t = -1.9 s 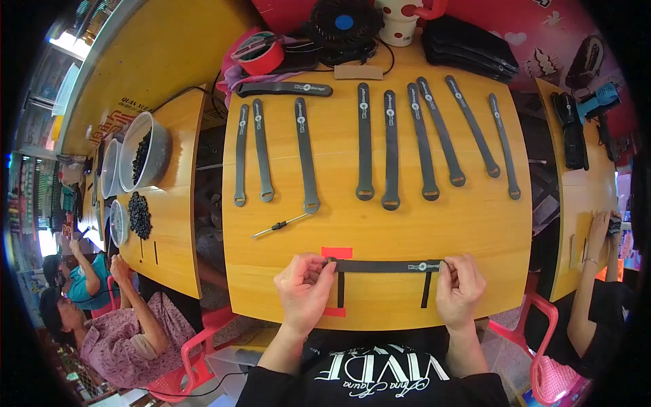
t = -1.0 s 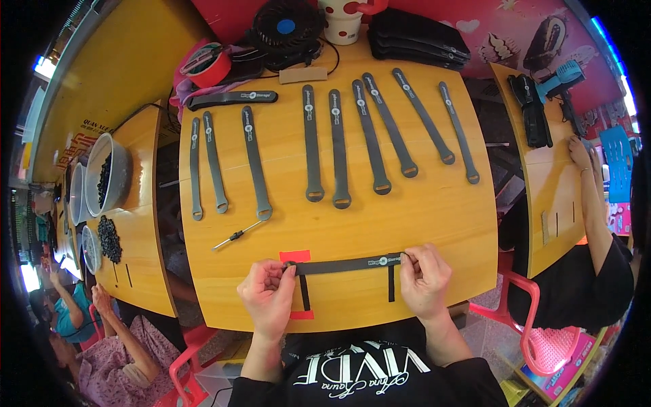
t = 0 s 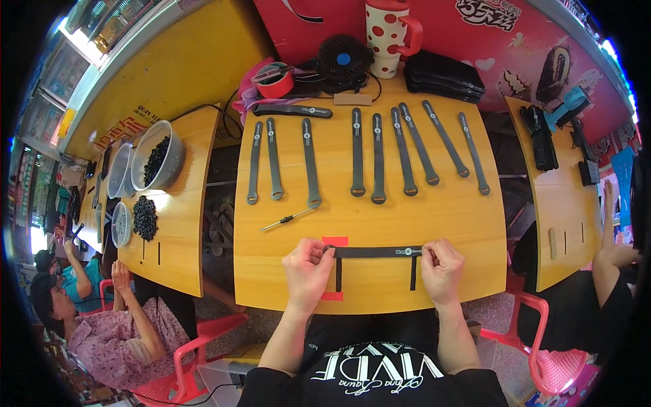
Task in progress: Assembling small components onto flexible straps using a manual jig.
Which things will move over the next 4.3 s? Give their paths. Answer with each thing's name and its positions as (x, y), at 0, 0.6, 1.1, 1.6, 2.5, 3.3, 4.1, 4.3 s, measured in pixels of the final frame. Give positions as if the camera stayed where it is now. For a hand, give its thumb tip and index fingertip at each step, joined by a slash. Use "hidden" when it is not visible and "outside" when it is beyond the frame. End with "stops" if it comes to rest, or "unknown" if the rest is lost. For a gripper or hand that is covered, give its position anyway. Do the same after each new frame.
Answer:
gray hook-and-loop strap with logo: (254, 162) (254, 162) (254, 162) (254, 162) (372, 278) (381, 274) (379, 258) (379, 259)
left hand: (330, 249)/(324, 249) (308, 252)/(303, 249) (341, 281)/(329, 248) (282, 212)/(274, 205) (338, 290)/(336, 290) (330, 270)/(329, 258) (323, 262)/(318, 258) unknown
right hand: (428, 249)/(429, 251) (426, 249)/(428, 250) (396, 272)/(411, 251) (429, 268)/(434, 255) (414, 301)/(421, 254) (430, 274)/(432, 264) (430, 260)/(433, 259) (429, 260)/(433, 258)

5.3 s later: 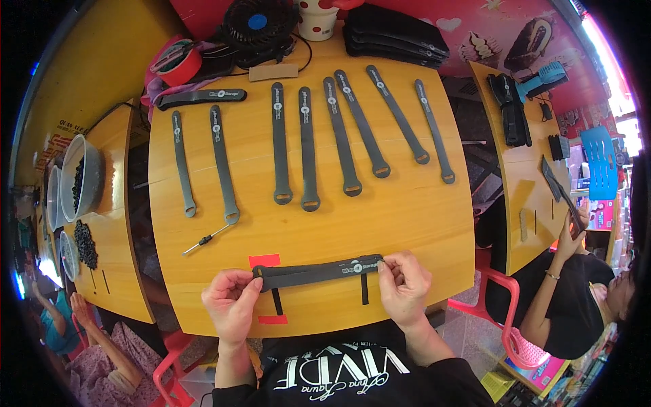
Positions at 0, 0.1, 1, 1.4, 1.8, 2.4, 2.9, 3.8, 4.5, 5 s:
gray hook-and-loop strap with logo: (319, 274) (319, 274) (318, 274) (323, 274) (318, 274) (322, 272) (321, 273) (319, 276) (428, 263) (402, 336)
right hand: (382, 262)/(387, 264) (383, 263)/(387, 264) (379, 263)/(383, 264) (386, 262)/(387, 266) (383, 262)/(385, 267) (388, 262)/(389, 260) (386, 263)/(386, 261) (333, 302)/(330, 291) (473, 262)/(479, 256) (412, 345)/(420, 346)

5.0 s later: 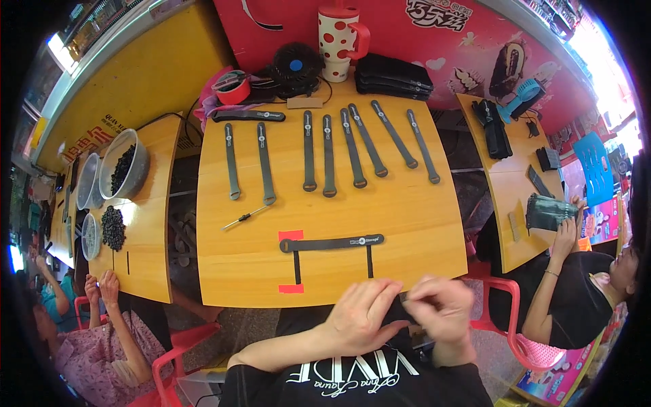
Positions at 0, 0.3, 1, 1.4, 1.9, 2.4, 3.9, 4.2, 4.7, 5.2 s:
gray hook-and-loop strap with logo: (403, 298) (349, 331) (322, 295) (340, 282) (335, 261) stops
left hand: (397, 321)/(397, 281) (375, 316)/(380, 295) (279, 275)/(314, 256) (295, 280)/(293, 269) (283, 262)/(281, 252) (281, 260)/(278, 251) (279, 260)/(276, 250) (278, 260)/(275, 250) (286, 260)/(280, 251) (287, 259)/(281, 250)
right hand: (411, 303)/(417, 298) (420, 280)/(409, 271) (378, 297)/(375, 293) (389, 271)/(389, 270) (388, 257)/(387, 249) (388, 254)/(392, 246) (384, 249)/(390, 241) (383, 249)/(388, 242) (390, 250)/(394, 242) (391, 251)/(395, 241)

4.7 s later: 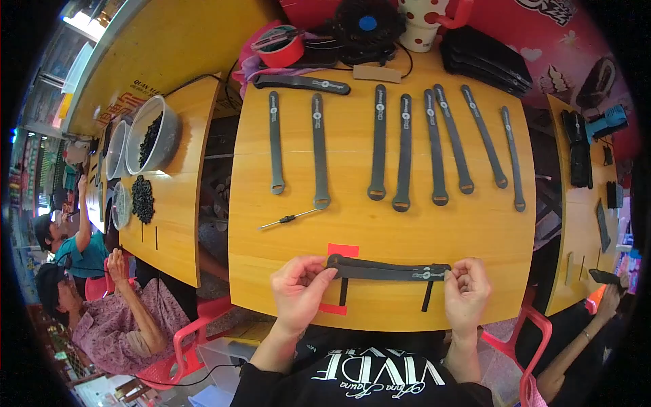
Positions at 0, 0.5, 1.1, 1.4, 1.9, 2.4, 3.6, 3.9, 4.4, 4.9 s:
right hand: (448, 273)/(456, 266) (449, 273)/(457, 265) (447, 273)/(455, 266) (445, 272)/(453, 266) (450, 272)/(457, 266) (450, 272)/(457, 265) (334, 309)/(343, 275) (355, 317)/(374, 277) (407, 310)/(437, 272) (431, 294)/(454, 270)

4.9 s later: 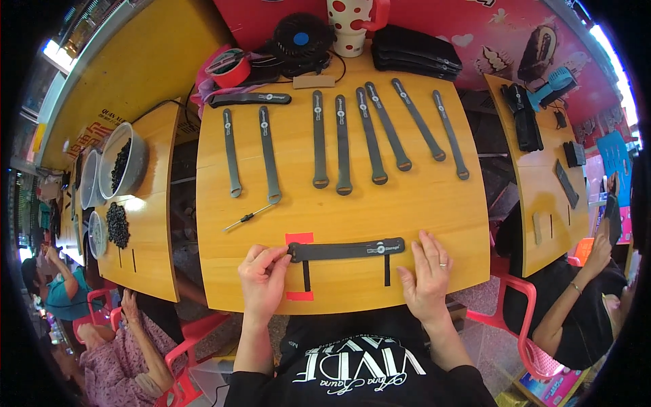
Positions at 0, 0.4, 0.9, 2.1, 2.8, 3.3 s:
gray hook-and-loop strap with logo: (231, 154) (231, 154) (231, 154) (160, 190) (365, 290) (356, 283)
left hand: (284, 259)/(284, 250) (285, 257)/(285, 251) (283, 254)/(284, 250) (204, 227)/(198, 238) (317, 298)/(318, 289) (306, 291)/(311, 284)
right hand: (394, 272)/(410, 246) (397, 269)/(407, 248) (403, 264)/(411, 245) (406, 274)/(420, 254) (421, 285)/(419, 284) (412, 277)/(409, 273)

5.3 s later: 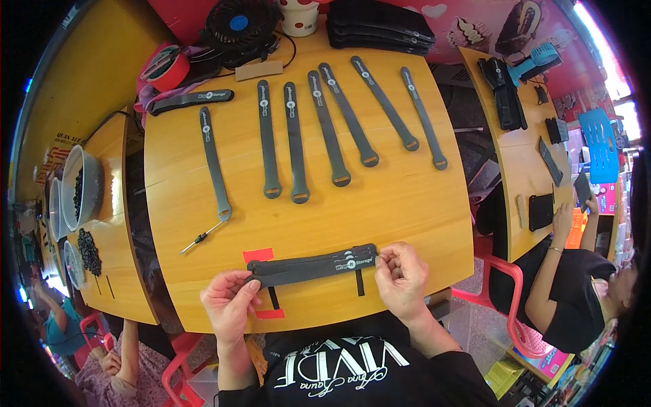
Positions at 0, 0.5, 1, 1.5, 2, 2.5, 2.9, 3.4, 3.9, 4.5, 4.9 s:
left hand: (255, 282)/(250, 274) (254, 282)/(249, 274) (254, 282)/(249, 274) (260, 279)/(256, 275) (259, 276)/(256, 274) (260, 276)/(257, 275) (260, 276)/(257, 274) (259, 276)/(255, 276) (256, 271)/(253, 270) (252, 267)/(247, 267) (257, 282)/(253, 274)

